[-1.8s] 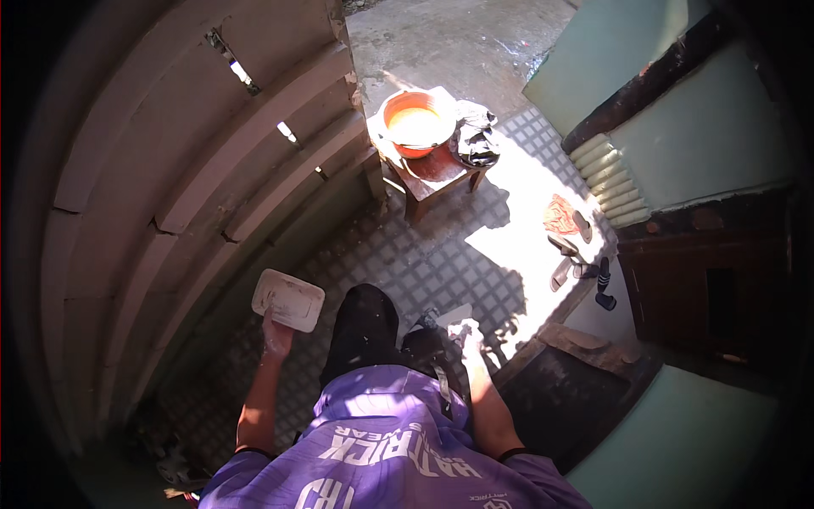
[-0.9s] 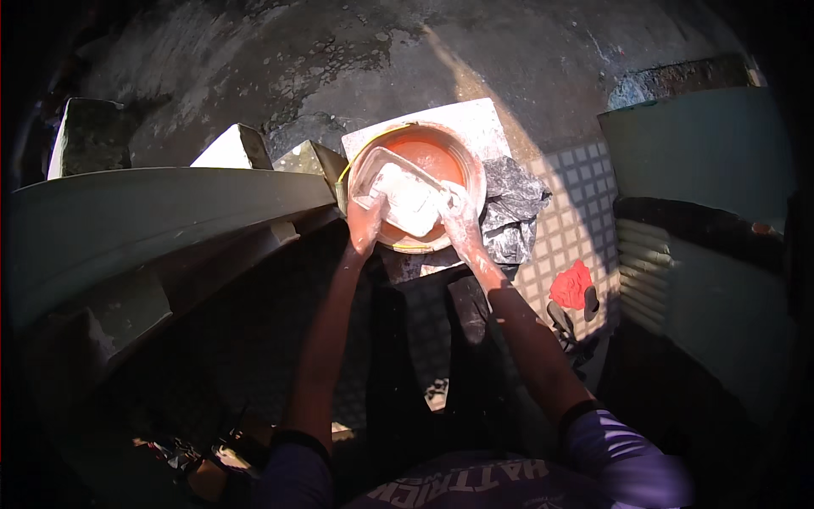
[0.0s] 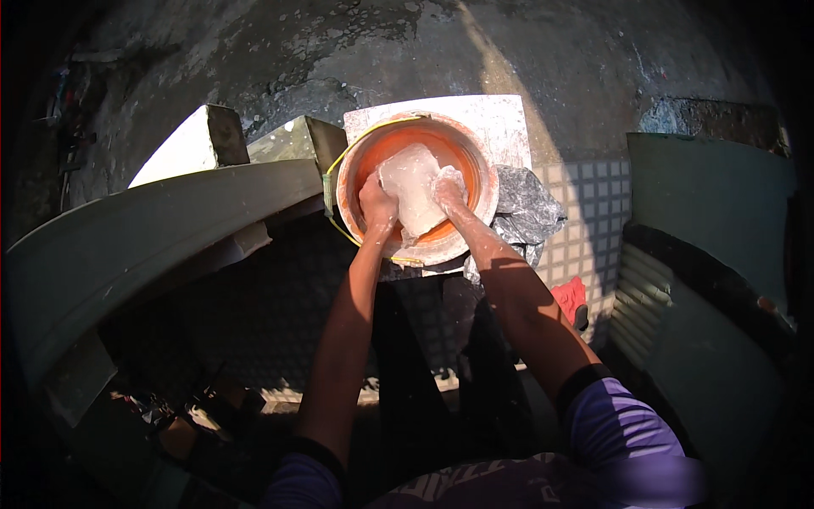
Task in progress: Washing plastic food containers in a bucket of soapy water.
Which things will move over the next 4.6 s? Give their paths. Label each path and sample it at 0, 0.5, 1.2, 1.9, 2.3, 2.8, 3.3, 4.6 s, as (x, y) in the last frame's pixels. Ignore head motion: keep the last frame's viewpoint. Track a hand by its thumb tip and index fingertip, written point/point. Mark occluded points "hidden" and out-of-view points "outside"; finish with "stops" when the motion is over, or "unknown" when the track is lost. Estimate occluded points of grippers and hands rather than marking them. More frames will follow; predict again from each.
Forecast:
clear rectangular plastic container: (413, 190) (392, 199) (428, 192) (424, 190) (415, 192) stops
left hand: (391, 186)/(387, 172) (374, 167)/(374, 181) (411, 157)/(419, 163) (383, 165)/(388, 172) (367, 165)/(379, 177) (384, 162)/(384, 159) (385, 176)/(381, 163) (389, 178)/(397, 186)
right hand: (429, 180)/(433, 183) (395, 221)/(393, 200) (426, 198)/(425, 198) (405, 198)/(402, 201) (402, 217)/(401, 215) (407, 195)/(419, 205) (418, 181)/(428, 185) (401, 190)/(397, 182)

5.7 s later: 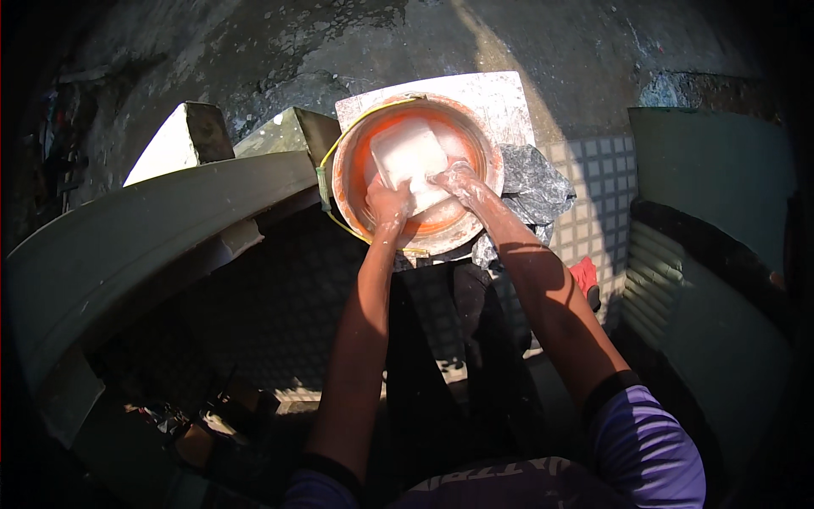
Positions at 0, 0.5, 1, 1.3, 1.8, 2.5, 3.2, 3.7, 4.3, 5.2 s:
clear rectangular plastic container: (412, 165) (412, 166) (415, 171) (423, 175) (406, 179) (415, 181) (396, 193) (407, 170) (413, 173) (412, 176)
left hand: (400, 176)/(400, 172) (406, 191)/(400, 162) (373, 154)/(393, 158) (404, 148)/(408, 144) (377, 150)/(385, 165) (384, 150)/(387, 171) (403, 144)/(398, 169) (398, 147)/(390, 142) (380, 132)/(381, 153) (390, 133)/(412, 144)
right hand: (424, 176)/(432, 171) (424, 175)/(434, 166) (386, 183)/(383, 176) (433, 150)/(393, 172) (397, 235)/(390, 225) (404, 198)/(422, 175) (432, 231)/(421, 197) (417, 210)/(411, 200) (426, 202)/(430, 199) (407, 203)/(416, 209)

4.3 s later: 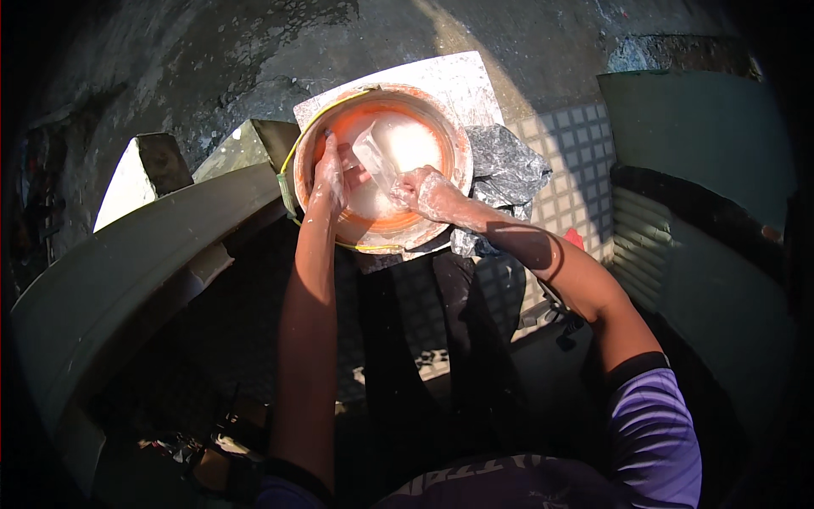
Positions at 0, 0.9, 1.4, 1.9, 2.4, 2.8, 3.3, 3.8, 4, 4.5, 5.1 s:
clear rectangular plastic container: (378, 169) (377, 173) (376, 172) (379, 178) (394, 175) (381, 177) (381, 182) (376, 185) (377, 183) (386, 185) (389, 186)
left hand: (338, 133)/(344, 153) (351, 132)/(375, 139) (352, 134)/(368, 145) (352, 132)/(371, 147) (358, 133)/(377, 148) (353, 135)/(370, 153) (346, 137)/(372, 142) (330, 147)/(363, 150) (342, 140)/(377, 141) (362, 164)/(355, 149) (362, 152)/(351, 160)
right hand: (395, 198)/(399, 194) (374, 202)/(386, 207) (372, 184)/(384, 201) (387, 155)/(385, 193) (370, 172)/(372, 169) (359, 189)/(347, 190) (351, 191)/(345, 168) (369, 193)/(363, 174) (382, 167)/(381, 143) (395, 154)/(399, 139) (395, 146)/(396, 136)

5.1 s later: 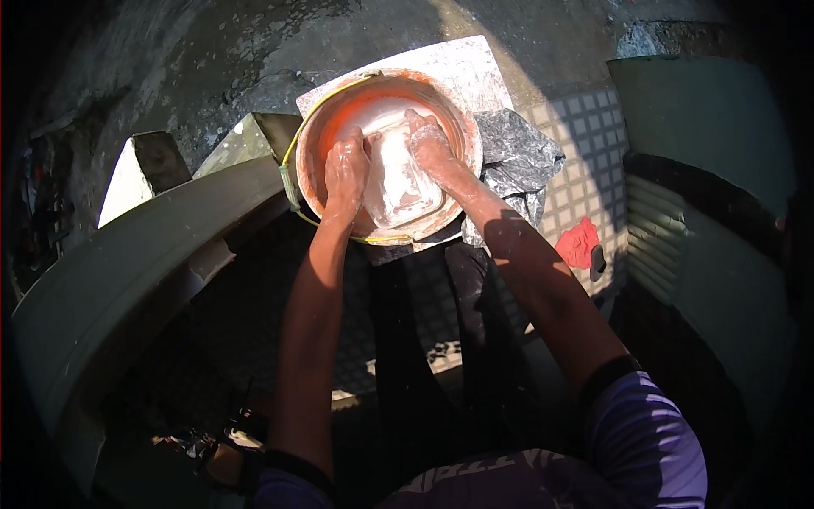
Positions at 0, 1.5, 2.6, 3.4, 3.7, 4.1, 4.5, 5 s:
clear rectangular plastic container: (399, 174) (378, 149) (384, 156) (382, 167) (384, 153) (395, 149) (393, 150) (397, 145)
left hand: (371, 140)/(359, 148) (361, 156)/(351, 136) (348, 147)/(336, 139) (345, 150)/(356, 128) (351, 153)/(357, 145) (368, 154)/(363, 155) (362, 151)/(361, 147) (376, 150)/(372, 148)
right hand: (405, 134)/(406, 123) (409, 150)/(414, 123) (422, 173)/(408, 139) (415, 160)/(411, 137) (412, 128)/(414, 100) (415, 127)/(426, 102) (412, 131)/(417, 106) (408, 136)/(415, 111)

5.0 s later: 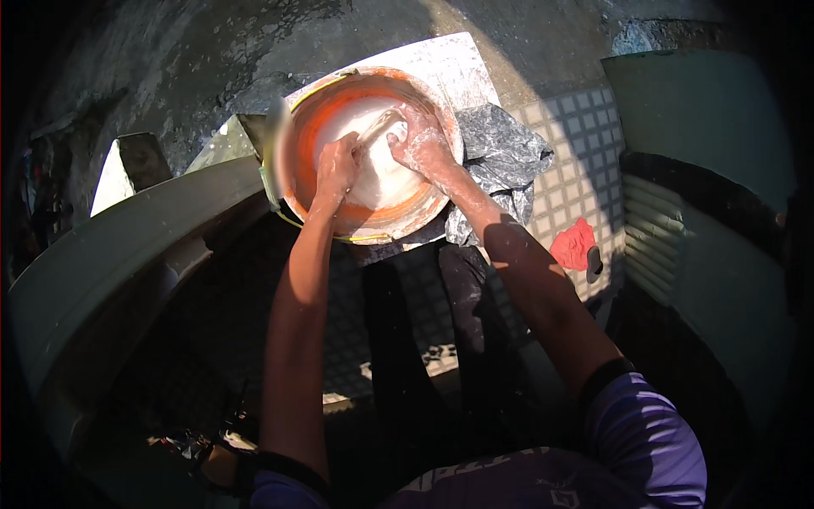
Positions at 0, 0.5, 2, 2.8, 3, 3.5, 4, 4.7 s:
clear rectangular plastic container: (379, 143) (378, 148) (373, 154) (373, 151) (368, 158) (373, 146) (371, 149) (365, 142)
left hand: (358, 149)/(355, 147) (347, 161)/(359, 131) (359, 145)/(361, 136) (335, 150)/(340, 145) (333, 147)/(336, 153) (338, 149)/(336, 128) (333, 143)/(348, 122) (331, 146)/(335, 130)
right hand: (389, 133)/(396, 108) (393, 127)/(394, 109) (393, 124)/(393, 114) (385, 128)/(386, 110) (385, 124)/(384, 116) (393, 124)/(382, 104) (407, 141)/(403, 125) (409, 136)/(397, 104)

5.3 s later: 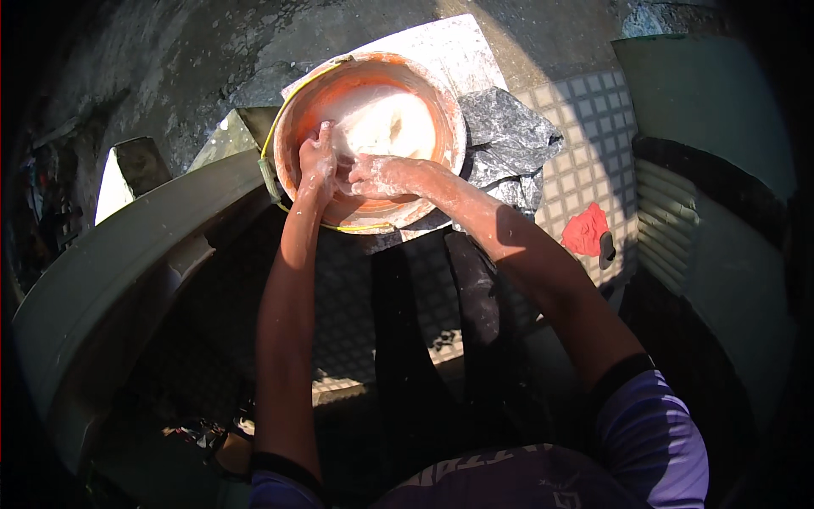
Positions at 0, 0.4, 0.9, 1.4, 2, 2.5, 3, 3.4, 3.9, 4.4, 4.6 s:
clear rectangular plastic container: (362, 153) (361, 149) (355, 136) (364, 114) (310, 157) (341, 144) (342, 142) (358, 135) (357, 134) (367, 145) (372, 132)
left hand: (327, 121)/(337, 127) (331, 124)/(340, 131) (337, 138)/(329, 133) (355, 161)/(352, 144) (280, 150)/(282, 145) (318, 151)/(312, 146) (310, 144)/(308, 142) (333, 140)/(327, 137) (332, 138)/(327, 135) (328, 147)/(321, 135) (335, 150)/(329, 129)
right hand: (358, 197)/(349, 184) (354, 183)/(375, 175) (418, 153)/(400, 144) (380, 149)/(382, 126) (370, 146)/(377, 140) (353, 146)/(362, 128) (359, 149)/(363, 128) (369, 132)/(370, 124) (376, 134)/(382, 134) (407, 131)/(406, 124) (421, 129)/(406, 107)

